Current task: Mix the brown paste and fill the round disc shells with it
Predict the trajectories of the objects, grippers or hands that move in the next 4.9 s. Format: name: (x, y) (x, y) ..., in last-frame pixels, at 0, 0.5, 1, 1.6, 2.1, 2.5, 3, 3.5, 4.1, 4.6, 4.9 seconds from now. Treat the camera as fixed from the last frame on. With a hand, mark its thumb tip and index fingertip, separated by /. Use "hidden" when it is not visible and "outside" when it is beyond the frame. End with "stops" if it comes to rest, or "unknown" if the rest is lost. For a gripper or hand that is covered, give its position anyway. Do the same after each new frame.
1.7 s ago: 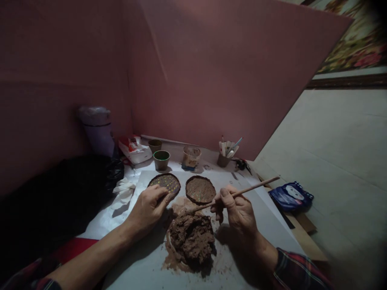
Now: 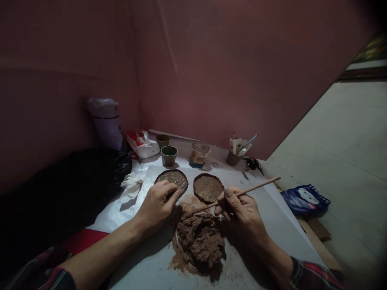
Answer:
long wooden stirring stick: (235, 196) (235, 199) (233, 197) (258, 195) (242, 196) (255, 208) (265, 211) (271, 224) (332, 266) (297, 236) (299, 235)
right hand: (226, 190)/(220, 201) (234, 189)/(226, 199) (228, 190)/(224, 198) (247, 188)/(242, 197) (238, 190)/(231, 198) (251, 201)/(252, 210) (252, 206)/(252, 212) (249, 217)/(243, 228) (283, 239)/(274, 252) (264, 226)/(259, 233) (264, 224)/(263, 234)

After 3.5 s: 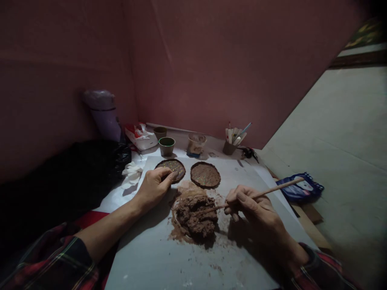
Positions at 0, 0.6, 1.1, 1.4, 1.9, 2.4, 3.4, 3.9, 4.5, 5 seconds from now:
long wooden stirring stick: (255, 197) (300, 223) (276, 205) (278, 204) (288, 202) (292, 207) (271, 213) (275, 218) (281, 219) (284, 216)
right hand: (237, 192)/(232, 202) (263, 207)/(255, 218) (249, 200)/(246, 206) (250, 198)/(249, 207) (267, 194)/(264, 201) (259, 202)/(259, 211) (243, 206)/(240, 218) (239, 211)/(237, 225) (245, 210)/(241, 223) (246, 209)/(245, 223)

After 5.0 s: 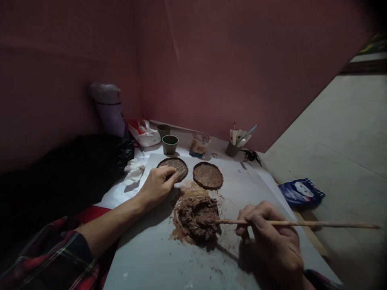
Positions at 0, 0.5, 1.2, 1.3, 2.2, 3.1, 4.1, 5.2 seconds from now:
long wooden stirring stick: (293, 223) (279, 217) (295, 211) (282, 213) (296, 220) (286, 213) (267, 199) (268, 200)
left hand: (180, 173)/(176, 184) (180, 173)/(176, 184) (181, 173)/(176, 185) (181, 173)/(176, 184) (176, 165)/(174, 176) (178, 168)/(173, 182) (191, 187)/(186, 194) (201, 199)/(206, 201)
right hand: (252, 213)/(250, 228) (248, 211)/(249, 224) (264, 204)/(262, 214) (252, 205)/(253, 219) (253, 209)/(248, 221) (264, 202)/(257, 209) (256, 192)/(245, 200) (254, 193)/(245, 203)

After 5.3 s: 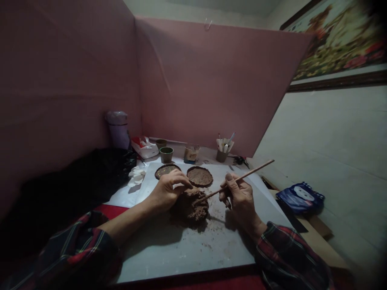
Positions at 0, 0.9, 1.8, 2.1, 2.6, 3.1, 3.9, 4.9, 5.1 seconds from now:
long wooden stirring stick: (237, 180) (245, 179) (248, 179) (248, 179) (240, 179) (245, 180) (249, 180) (235, 181) (242, 180)
left hand: (188, 186)/(193, 191) (184, 181)/(186, 185) (187, 179)/(188, 183) (187, 181)/(188, 185) stops
right hand: (228, 175)/(224, 186) (237, 171)/(233, 182) (241, 170)/(235, 180) (239, 170)/(235, 179) (233, 173)/(228, 181) (229, 175)/(225, 183) (237, 172)/(232, 180) (225, 175)/(223, 182) (235, 172)/(231, 180)

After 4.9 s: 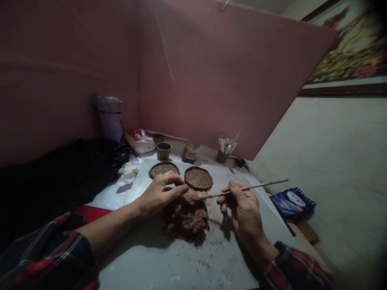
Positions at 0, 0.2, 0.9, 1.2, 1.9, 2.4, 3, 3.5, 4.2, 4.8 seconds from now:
long wooden stirring stick: (242, 189) (251, 189) (250, 191) (244, 190) (238, 189) (234, 187) (239, 188) (238, 187) (241, 187) (243, 189)
right hand: (232, 181)/(227, 189) (243, 179)/(236, 188) (234, 185)/(231, 192) (229, 186)/(226, 191) (227, 187)/(227, 189) (221, 183)/(225, 186) (225, 186)/(228, 182) (226, 186)/(228, 190) (225, 186)/(230, 184) (226, 187)/(228, 189)

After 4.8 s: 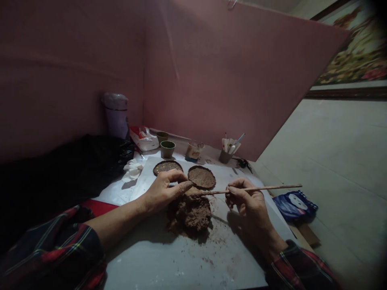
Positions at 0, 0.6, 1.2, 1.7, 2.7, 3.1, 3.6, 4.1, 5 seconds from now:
left hand: (192, 182)/(189, 188) (190, 175)/(185, 184) (190, 175)/(185, 184) (189, 176)/(185, 185) (190, 177)/(185, 186) stops

